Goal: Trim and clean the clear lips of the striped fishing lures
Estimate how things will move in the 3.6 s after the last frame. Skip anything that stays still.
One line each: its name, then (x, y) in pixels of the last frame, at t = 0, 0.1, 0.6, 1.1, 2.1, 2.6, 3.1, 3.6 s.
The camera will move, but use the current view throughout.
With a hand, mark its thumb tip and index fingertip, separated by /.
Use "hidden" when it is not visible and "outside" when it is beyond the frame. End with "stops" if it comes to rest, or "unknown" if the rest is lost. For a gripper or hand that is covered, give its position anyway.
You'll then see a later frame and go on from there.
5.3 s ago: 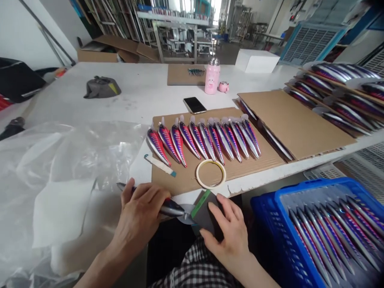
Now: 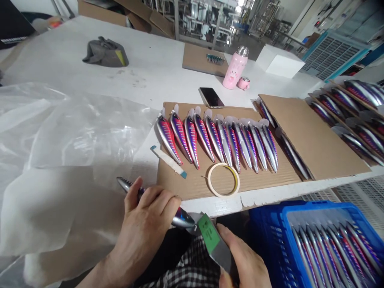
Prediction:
striped fishing lure with clear lip: (166, 209) (166, 208) (165, 208) (164, 207) (154, 253) outside outside outside
dark sandpaper sheet with green edge: (215, 243) (212, 239) (213, 241) (207, 232) (257, 249) (141, 185) (154, 178) (154, 178)
white wiping cloth: (54, 220) (54, 220) (54, 220) (54, 220) (54, 220) (54, 220) (74, 236) (90, 229)
left hand: (168, 203)/(179, 209) (169, 203)/(180, 209) (170, 204)/(180, 208) (169, 204)/(178, 208) (146, 249)/(171, 244) unknown
right hand: (228, 260)/(215, 226) (225, 260)/(215, 224) (227, 263)/(214, 226) (224, 256)/(216, 222) (273, 273)/(266, 242) (152, 204)/(136, 184) (44, 211)/(45, 200) (75, 197)/(65, 187)

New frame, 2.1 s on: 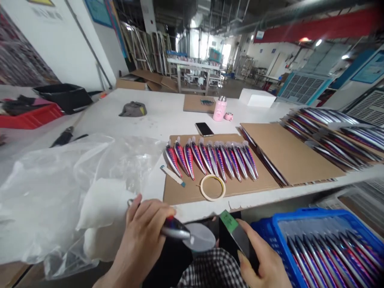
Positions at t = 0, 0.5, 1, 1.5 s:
striped fishing lure with clear lip: (164, 225) (113, 255) outside (54, 264)
dark sandpaper sheet with green edge: (236, 234) (155, 193) (164, 188) (164, 188)
white wiping cloth: (107, 212) (107, 212) (113, 227) (120, 227)
right hand: (248, 250)/(239, 224) (162, 205)/(153, 192) (103, 206)/(103, 200) (115, 202)/(110, 196)

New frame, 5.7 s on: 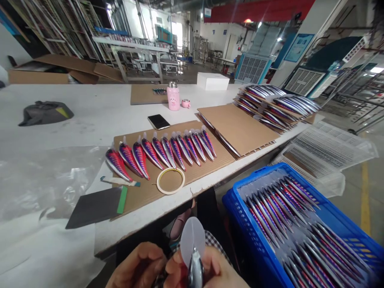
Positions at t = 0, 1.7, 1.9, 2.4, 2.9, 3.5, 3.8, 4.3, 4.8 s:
striped fishing lure with clear lip: hidden (189, 268) (189, 265) (190, 269) (188, 271) (184, 274) (184, 274) (184, 273) (183, 269)

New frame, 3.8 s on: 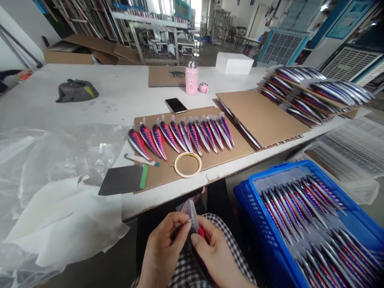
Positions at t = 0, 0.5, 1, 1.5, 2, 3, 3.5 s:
left hand: (188, 225)/(188, 224) (189, 227)/(190, 222) (187, 227)/(188, 224) (187, 228)/(189, 227) (189, 228)/(190, 226) (186, 228)/(188, 235) (185, 229)/(188, 234)
right hand: (190, 235)/(184, 221) (191, 235)/(186, 219) (190, 240)/(187, 217) (190, 239)/(188, 219) (192, 241)/(189, 220) stops

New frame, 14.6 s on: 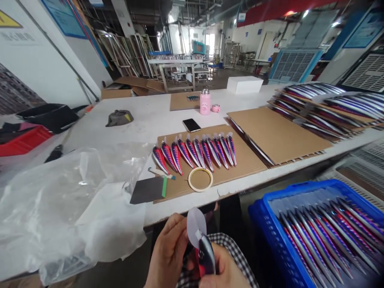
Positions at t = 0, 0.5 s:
striped fishing lure with clear lip: (205, 256) (212, 249)
left hand: (190, 229)/(199, 231) (189, 230)/(188, 225)
right hand: outside/(190, 267) (207, 265)/(208, 229)

